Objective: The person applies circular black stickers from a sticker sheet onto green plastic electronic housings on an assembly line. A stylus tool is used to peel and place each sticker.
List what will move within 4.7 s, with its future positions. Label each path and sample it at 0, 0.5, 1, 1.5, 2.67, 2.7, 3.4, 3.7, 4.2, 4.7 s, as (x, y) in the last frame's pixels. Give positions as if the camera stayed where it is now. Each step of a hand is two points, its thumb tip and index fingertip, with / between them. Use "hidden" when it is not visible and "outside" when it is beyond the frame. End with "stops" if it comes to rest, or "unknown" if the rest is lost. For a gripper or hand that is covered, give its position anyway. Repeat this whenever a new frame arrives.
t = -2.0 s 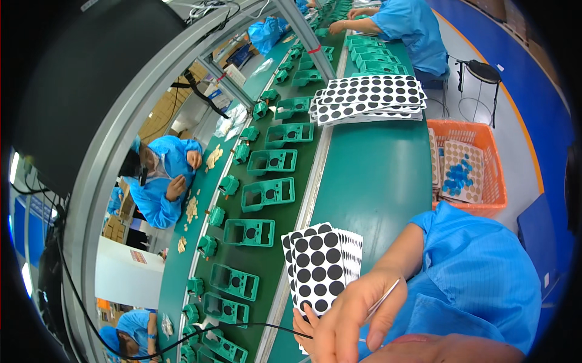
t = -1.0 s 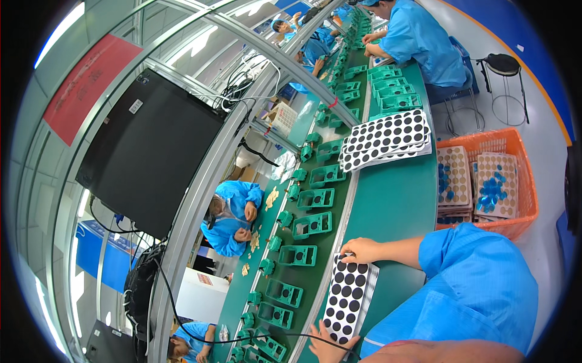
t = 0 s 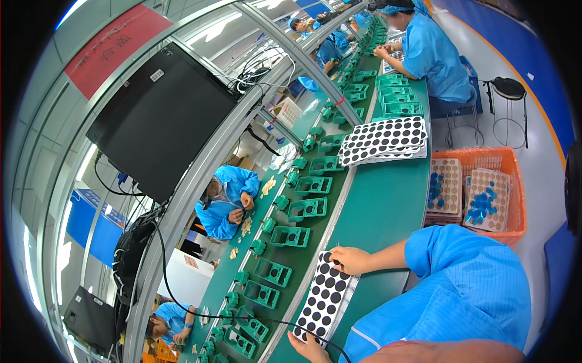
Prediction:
metal tweezers: (336, 248) (335, 246) (336, 251) (335, 243) (331, 273) (330, 274) (329, 263) (329, 268) (317, 265) (306, 300)
green plastic housing: (252, 324) (252, 324) (252, 324) (252, 324) (252, 324) (252, 324) (252, 324) (257, 313) (289, 323) (289, 325)
round black sticker: hidden hidden hidden (329, 300) (329, 300) (329, 300) (322, 292) (323, 296) (311, 285) (295, 324)
left hand: (307, 333)/(288, 331) (304, 331)/(293, 325) (315, 335)/(299, 332) (327, 324)/(311, 314) (340, 314)/(334, 301) (340, 314)/(334, 301) (294, 316)/(276, 312) (263, 321)/(250, 317) (306, 332)/(288, 323) (308, 336)/(291, 328)
right hand: (335, 269)/(331, 261) (334, 265)/(330, 259) (334, 273)/(331, 265) (329, 236)/(322, 232) (327, 284)/(330, 282) (327, 285)/(329, 282) (325, 265)/(329, 264) (326, 270)/(329, 268) (314, 267)/(316, 267) (302, 304)/(304, 304)

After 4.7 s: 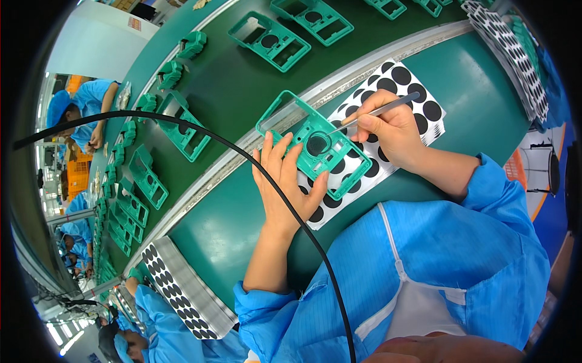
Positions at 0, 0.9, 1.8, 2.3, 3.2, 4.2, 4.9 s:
metal tweezers: (375, 113) (361, 120) (349, 134) (345, 131) (340, 137) (332, 144) (325, 149)
green plastic housing: (314, 144) (307, 148) (300, 153) (295, 156) (289, 161) (282, 164) (278, 166)
round black sticker: (319, 143) (309, 149) (303, 155) (296, 157) (291, 163) (284, 166) (279, 169)
left hand: (319, 173)/(298, 145) (317, 177)/(292, 153) (309, 185)/(300, 166) (306, 187)/(298, 170) (300, 191)/(295, 173) (295, 193)/(296, 173) (290, 194)/(281, 170)
right hand: (361, 115)/(361, 115) (344, 130)/(343, 129) (334, 141)/(333, 140) (328, 139)/(328, 138) (318, 148)/(320, 144) (310, 153)/(312, 152) (303, 158)/(304, 157)

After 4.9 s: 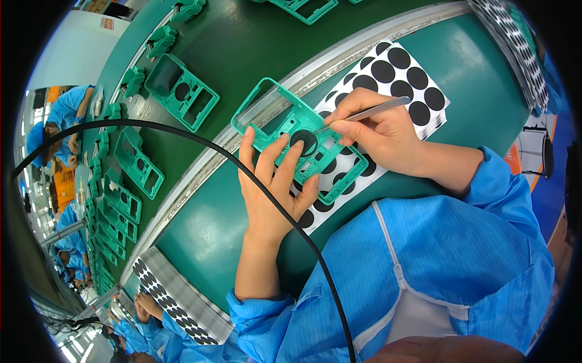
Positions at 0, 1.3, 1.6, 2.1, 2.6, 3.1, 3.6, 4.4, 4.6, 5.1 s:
metal tweezers: (362, 115) (351, 157) (359, 157) (364, 166) (421, 63) (403, 75) (392, 71) (395, 81) (392, 85) (386, 88)
green plastic housing: (300, 140) (293, 144) (292, 143) (293, 142) (264, 98) (242, 38) stops
green plastic housing: (139, 163) (139, 163) (139, 163) (139, 163) (139, 163) (139, 163) (139, 163) (139, 163) (132, 152) (157, 165)
round black sticker: (303, 142) (299, 144) (299, 143) (299, 143) (265, 100) (244, 39) stops
round black sticker: hidden hidden hidden hidden (386, 75) (386, 75) (368, 84) (329, 114) (327, 116) (321, 120)
left hand: (310, 175)/(301, 146) (300, 177)/(296, 142) (299, 176)/(296, 141) (307, 173)/(296, 138) (241, 95)/(237, 95) (340, 133)/(331, 94) (351, 143)/(332, 103) (298, 134)/(253, 98) (159, 152)/(136, 154) (162, 172)/(158, 158)
right hand: (336, 126)/(337, 125) (325, 154)/(328, 151) (331, 152)/(331, 152) (335, 156)/(336, 156) (408, 59)/(404, 59) (385, 78)/(376, 74) (369, 77)/(369, 77) (380, 82)/(379, 83) (379, 85)/(378, 85) (369, 90)/(368, 91)

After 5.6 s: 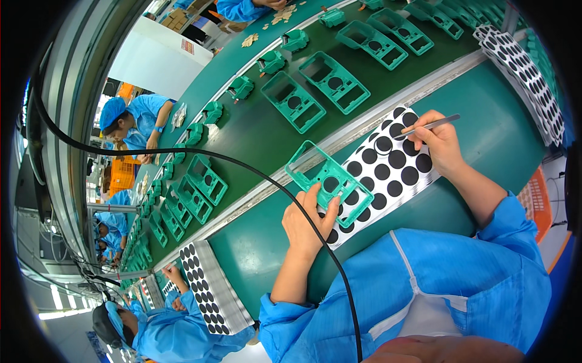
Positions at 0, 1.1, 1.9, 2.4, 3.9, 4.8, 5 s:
metal tweezers: (426, 126) (413, 119) (387, 111) (386, 109) (381, 111) (394, 116) (398, 115)
green plastic housing: (328, 182) (317, 183) (318, 175) (320, 179) (324, 185) (331, 187) (335, 186)
round black sticker: (383, 145) (384, 143) (356, 142) (352, 134) (360, 128) stops
left hand: (336, 201)/(318, 187) (309, 201)/(304, 184) (302, 187)/(292, 172) (279, 183)/(275, 175) (216, 157)/(196, 152) (322, 190)/(320, 177) (327, 192)/(325, 182)
right hand: (417, 127)/(416, 128) (400, 121)/(400, 123) (370, 114)/(369, 117) (377, 106)/(375, 109) (381, 104)/(378, 107) (388, 110)/(386, 109) (397, 110)/(395, 112)

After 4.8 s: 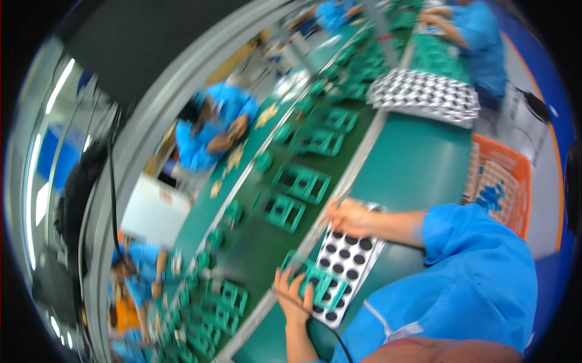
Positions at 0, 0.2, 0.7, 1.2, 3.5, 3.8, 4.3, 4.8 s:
metal tweezers: (335, 209) (337, 207) (334, 240) (335, 252) (335, 256) stops
round black sticker: (316, 232) (317, 232) (307, 273) (313, 282) stops
left hand: (310, 285)/(304, 277) (314, 284)/(310, 278) (313, 289)/(302, 280) (324, 297)/(307, 287) (325, 299)/(313, 288) (326, 300)/(316, 289) (327, 301)/(320, 290) (325, 299)/(321, 288)
right hand: (328, 208)/(327, 207) (334, 204)/(334, 206) (326, 246)/(326, 245) (327, 260)/(328, 260) (326, 265)/(325, 267) stops

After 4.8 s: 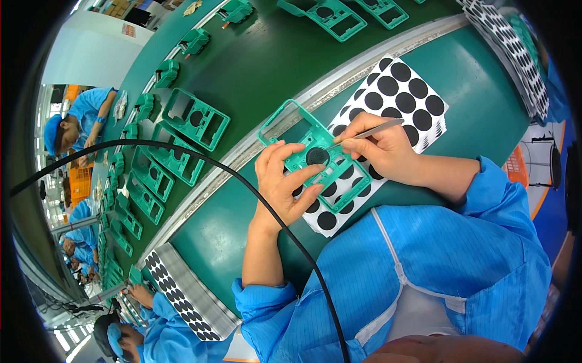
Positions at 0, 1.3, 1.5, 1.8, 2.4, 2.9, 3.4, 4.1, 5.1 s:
metal tweezers: (365, 134) (365, 151) (356, 166) (358, 161) (233, 88) (337, 114) stops
green plastic housing: (316, 156) (312, 153) (310, 153) (306, 162) (288, 158) (300, 149) stops
round black sticker: (317, 158) (315, 155) (312, 158) (304, 158) (291, 159) (302, 152) stops
left hand: (319, 187)/(318, 168) (315, 180)/(320, 153) (315, 186)/(318, 159) (305, 182)/(304, 155) (289, 171)/(276, 144) (293, 164)/(277, 139) (278, 155)/(260, 130) (280, 156)/(262, 130) unknown
right hand: (345, 143)/(346, 145) (342, 154)/(342, 150) (343, 172)/(340, 168) (339, 171)/(335, 163) (233, 94)/(193, 83) (308, 139)/(304, 114) (313, 136)/(318, 126) stops

